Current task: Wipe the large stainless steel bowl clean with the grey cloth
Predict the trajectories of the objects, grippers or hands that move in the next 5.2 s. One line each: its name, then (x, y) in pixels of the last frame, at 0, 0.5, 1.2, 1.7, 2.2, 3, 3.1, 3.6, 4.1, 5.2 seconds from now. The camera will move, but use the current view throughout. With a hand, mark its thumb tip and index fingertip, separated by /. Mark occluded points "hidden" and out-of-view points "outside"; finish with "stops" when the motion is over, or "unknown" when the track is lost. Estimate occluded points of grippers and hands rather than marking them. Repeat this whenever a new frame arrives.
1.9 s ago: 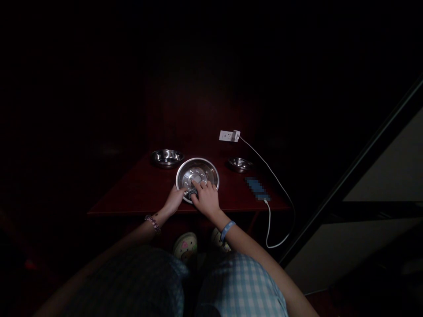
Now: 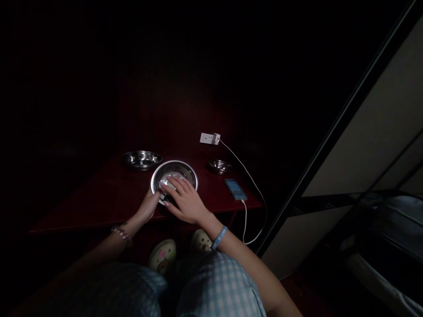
large stainless steel bowl: (174, 182) (175, 183) (178, 184) (179, 185) (180, 187) (180, 187) (181, 187) (181, 187) (182, 188) hidden
grey cloth: (170, 196) (170, 202) (192, 190) (194, 187) (195, 191) (171, 203) (173, 203) (193, 186) (191, 191) (193, 190)
right hand: (167, 204)/(163, 185) (169, 211)/(167, 198) (178, 202)/(180, 193) (178, 202)/(181, 191) (179, 205)/(181, 196) (169, 211)/(167, 201) (173, 207)/(171, 202) (176, 203)/(181, 185) (176, 202)/(177, 189) (177, 201)/(176, 187)

